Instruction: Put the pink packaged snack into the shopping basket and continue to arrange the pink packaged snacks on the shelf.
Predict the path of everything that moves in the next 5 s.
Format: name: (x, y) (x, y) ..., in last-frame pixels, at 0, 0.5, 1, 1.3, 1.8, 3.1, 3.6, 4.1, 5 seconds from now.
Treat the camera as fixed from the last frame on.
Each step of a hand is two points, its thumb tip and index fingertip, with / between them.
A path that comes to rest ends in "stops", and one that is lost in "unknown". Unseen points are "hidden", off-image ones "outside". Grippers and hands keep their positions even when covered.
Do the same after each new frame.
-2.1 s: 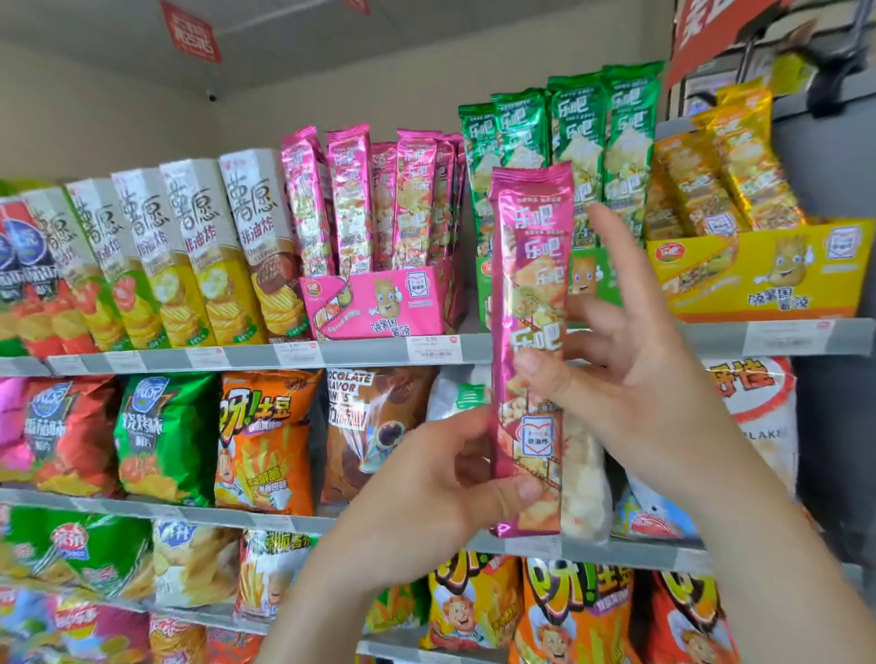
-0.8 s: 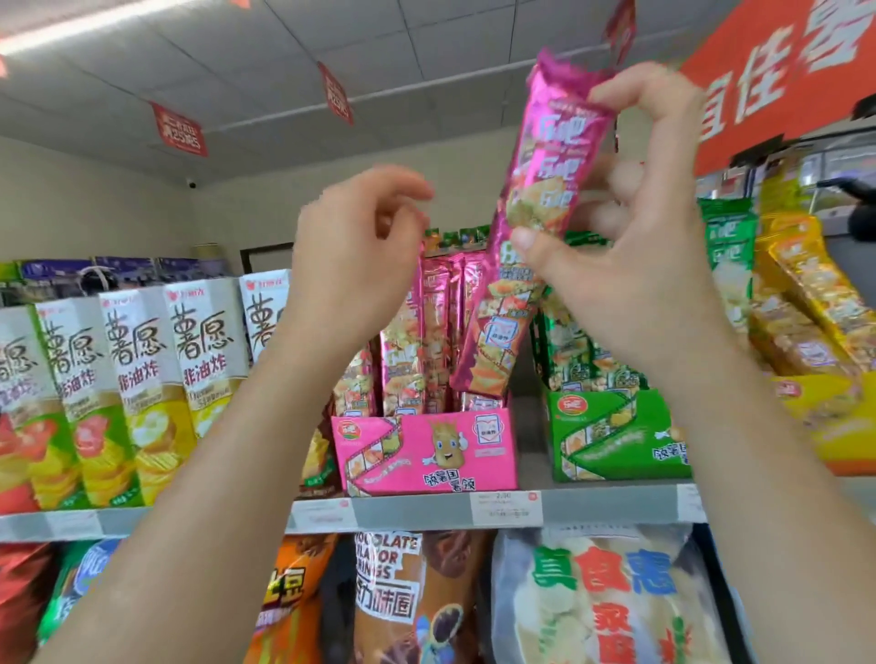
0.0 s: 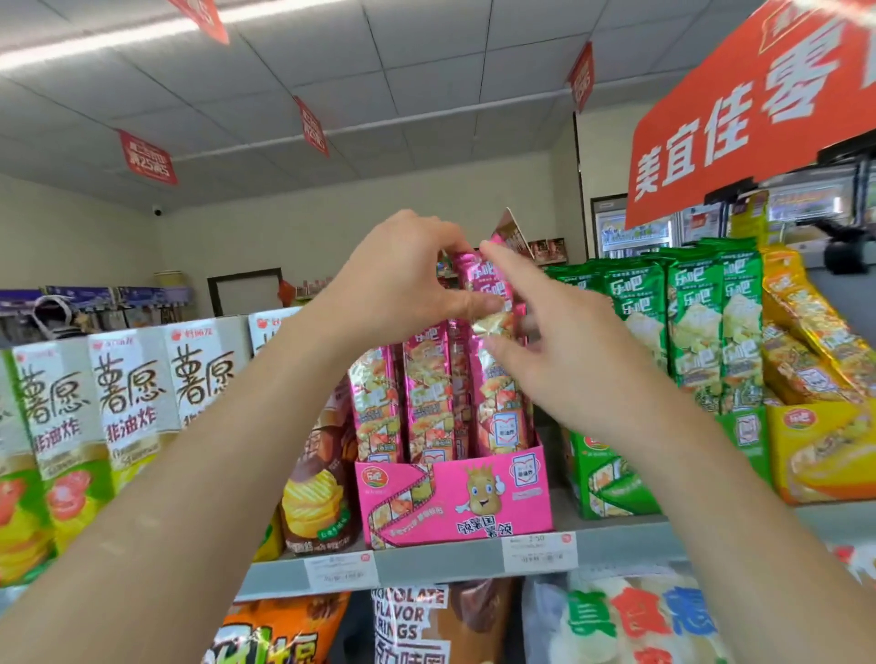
pink snack packet: (495, 372) (501, 385) (509, 370) (504, 371) (512, 372) (513, 358) stops
pink snack packet: hidden hidden hidden hidden (478, 386) (416, 283) (514, 459) (760, 636) (711, 625)
left hand: (507, 304)/(472, 259) (511, 345)/(493, 289) (468, 324)/(489, 259) (465, 307)/(493, 264) (476, 296)/(492, 266) (354, 121)/(336, 116) (420, 256)/(453, 306) (701, 484)/(571, 397) (727, 588)/(674, 561)
right hand: (479, 336)/(482, 228) (471, 412)/(518, 330) (467, 406)/(542, 324) (471, 408)/(540, 315) (491, 413)/(514, 341) (447, 442)/(468, 343) (626, 638)/(583, 610) outside outside

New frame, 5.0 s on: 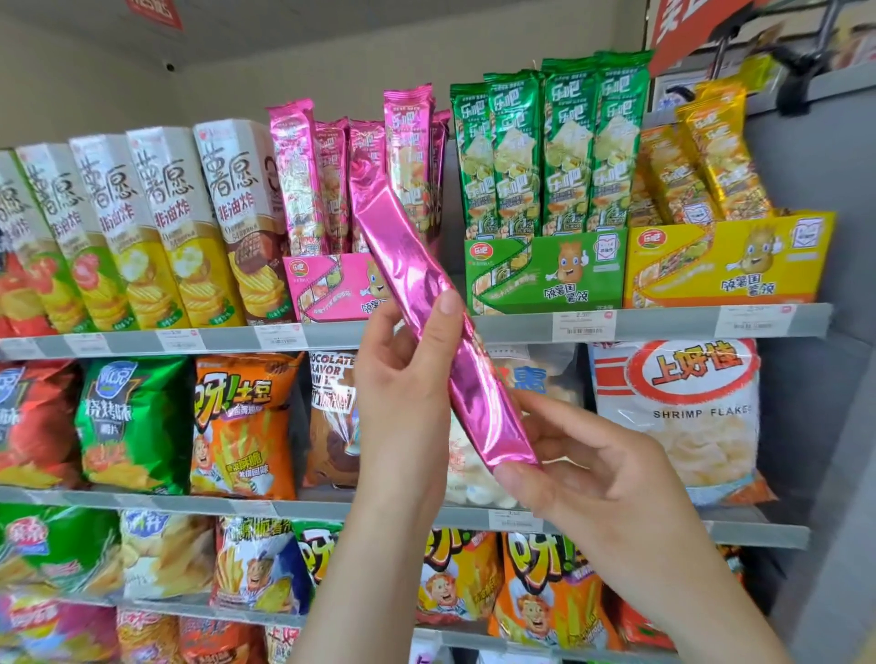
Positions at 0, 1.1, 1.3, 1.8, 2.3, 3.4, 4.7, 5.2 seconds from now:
pink snack packet: (411, 178) (411, 178) (411, 178) (411, 178) (411, 178) (411, 178) (425, 203) (426, 213)
pink snack packet: (438, 312) (592, 310) (605, 311) (606, 299) (588, 313) (515, 398) (333, 138) (364, 201)
left hand: (460, 296)/(452, 295) (538, 407)/(521, 364) (516, 398)/(504, 381) (560, 437)/(505, 379) (592, 467)/(542, 423) (459, 257)/(487, 251) (333, 35)/(327, 0) (328, 113)/(376, 104)
right hand: (495, 476)/(494, 385) (577, 354)/(571, 306) (593, 352)/(574, 311) (561, 350)/(565, 307) (584, 357)/(574, 301) (544, 396)/(507, 444) (379, 110)/(388, 52) (338, 147)/(369, 98)

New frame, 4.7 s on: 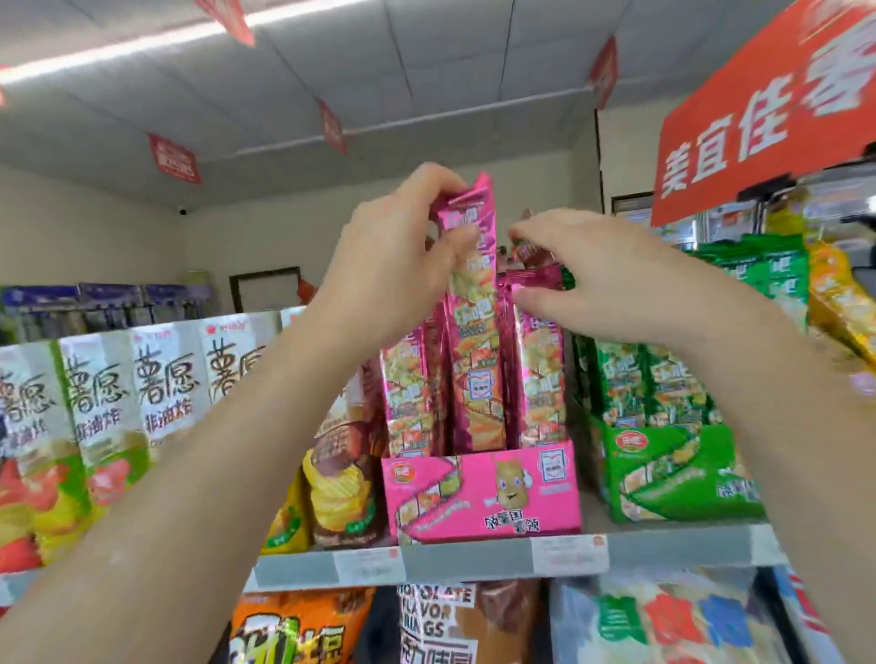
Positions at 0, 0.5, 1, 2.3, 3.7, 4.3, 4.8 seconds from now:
pink snack packet: (539, 376) (546, 390) (559, 388) (540, 385) (581, 372) stops
pink snack packet: (474, 329) (497, 390) (511, 389) (501, 382) stops
pink snack packet: hidden hidden (457, 385) (401, 299) outside outside outside
left hand: (475, 225)/(467, 193) (448, 294)/(500, 282) (471, 340)/(449, 304) (390, 179)/(347, 129) outside/(674, 428) outside/(791, 580) outside/(833, 557)
right hand: (511, 292)/(509, 232) (475, 336)/(485, 275) (506, 337)/(506, 287) (517, 284)/(482, 228) outside outside outside

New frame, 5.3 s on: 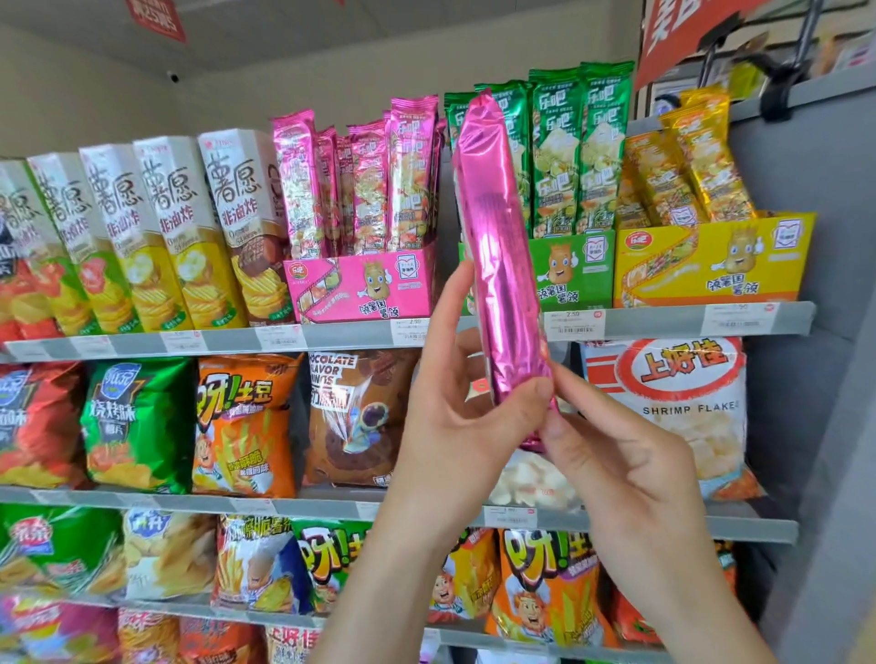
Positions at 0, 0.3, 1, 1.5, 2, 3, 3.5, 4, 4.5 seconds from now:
pink snack packet: (412, 189) (412, 189) (412, 189) (412, 189) (412, 189) (412, 189) (412, 189) (412, 189) (422, 207)
pink snack packet: (504, 271) (489, 284) (595, 303) (597, 301) (521, 356) (467, 340) (402, 284) (361, 158) (364, 182)
left hand: (545, 382)/(481, 264) (535, 394)/(466, 275) (543, 428)/(537, 350) (548, 420)/(532, 390) (521, 379)/(504, 403) (450, 280)/(400, 235) (366, 167)/(352, 196) (339, 68)/outside (371, 133)/(345, 66)
right hand: (544, 419)/(532, 358) (551, 413)/(511, 366) (571, 365)/(547, 331) (561, 382)/(554, 344) (530, 415)/(511, 354) (470, 427)/(490, 325) (394, 359)/(403, 273) (338, 149)/(350, 72) (369, 99)/(362, 23)

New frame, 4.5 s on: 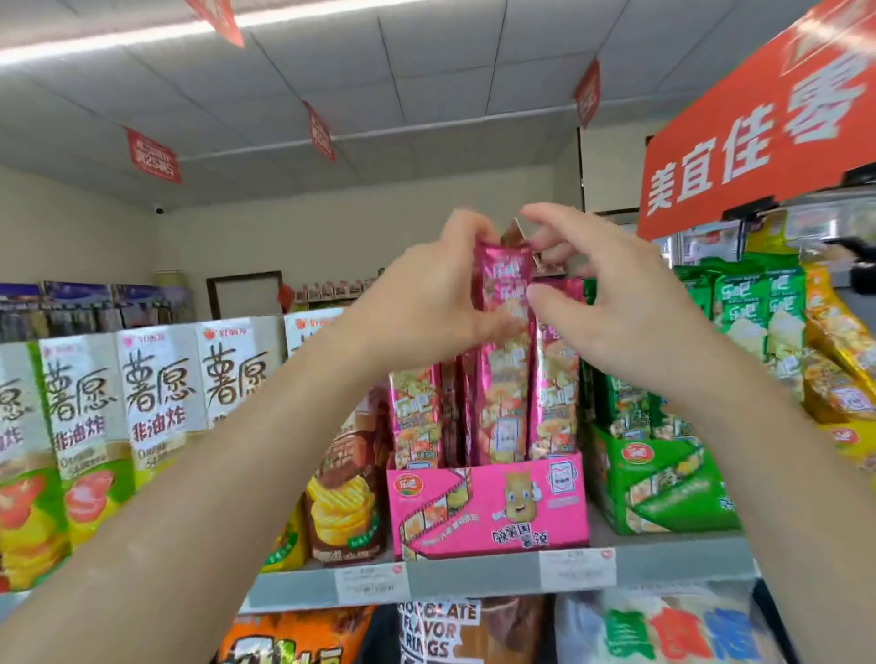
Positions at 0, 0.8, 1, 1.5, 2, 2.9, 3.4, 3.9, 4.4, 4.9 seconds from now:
pink snack packet: (554, 390) (561, 404) (556, 406) (563, 406) (562, 409) (569, 357) stops
pink snack packet: (502, 370) (502, 397) (493, 394) (502, 401) (505, 401) hidden hidden (577, 410) stops
pink snack packet: hidden hidden hidden (465, 393) (466, 341) (483, 362) (667, 560) outside outside outside
left hand: (527, 321)/(493, 249) (467, 317)/(487, 302) (482, 322)/(469, 321) (465, 337)/(448, 315) (474, 260)/(460, 233) (427, 149)/(451, 183) (598, 347)/(588, 324) (722, 423)/(722, 409) outside/(804, 493) outside/(865, 563)
right hand: (526, 285)/(519, 210) (492, 346)/(484, 306) (467, 345)/(467, 302) (475, 339)/(456, 293) (483, 314)/(476, 272) unknown

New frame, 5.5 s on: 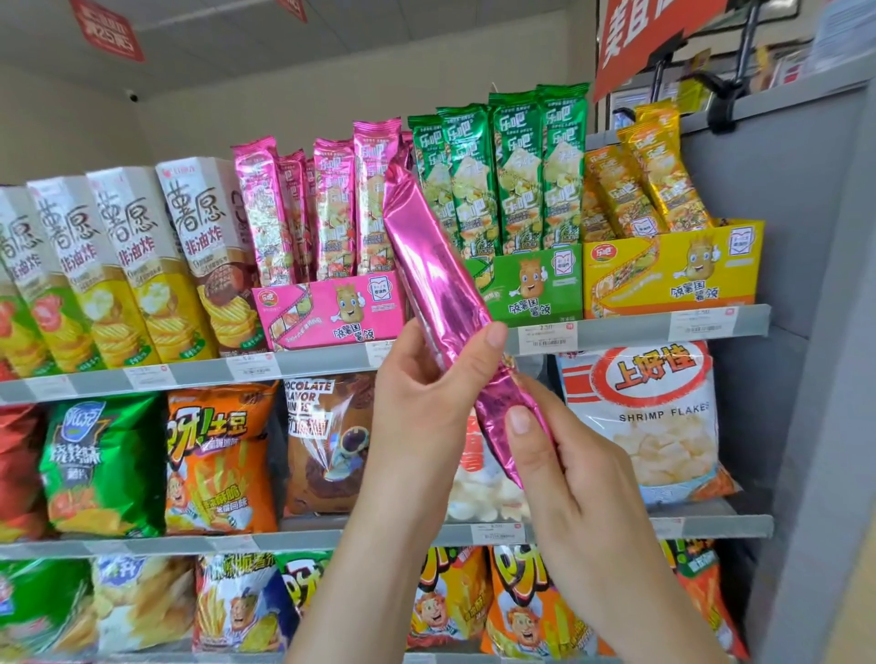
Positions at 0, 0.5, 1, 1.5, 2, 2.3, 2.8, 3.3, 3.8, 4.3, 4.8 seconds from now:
pink snack packet: (463, 326) (433, 292) (442, 297) (447, 324) (420, 319) (425, 322) (416, 358) (453, 402) (418, 396) (345, 298) (252, 181)
left hand: (508, 332)/(496, 324) (484, 325)/(478, 324) (539, 378)/(511, 351) (494, 384)/(505, 364) (475, 383)/(457, 351) (488, 401)/(462, 354) (410, 327)/(399, 319) (450, 366)/(421, 315) (365, 273)/(377, 251) (249, 156)/(302, 171) (252, 97)/(254, 77)
right hand: (518, 410)/(478, 374) (493, 448)/(486, 385) (524, 434)/(519, 386) (496, 437)/(530, 391) (510, 437)/(506, 403) (495, 441)/(496, 400) (498, 499)/(503, 442) (453, 455)/(446, 392) (410, 454)/(414, 375) (350, 318)/(330, 294) (246, 261)/(275, 216)

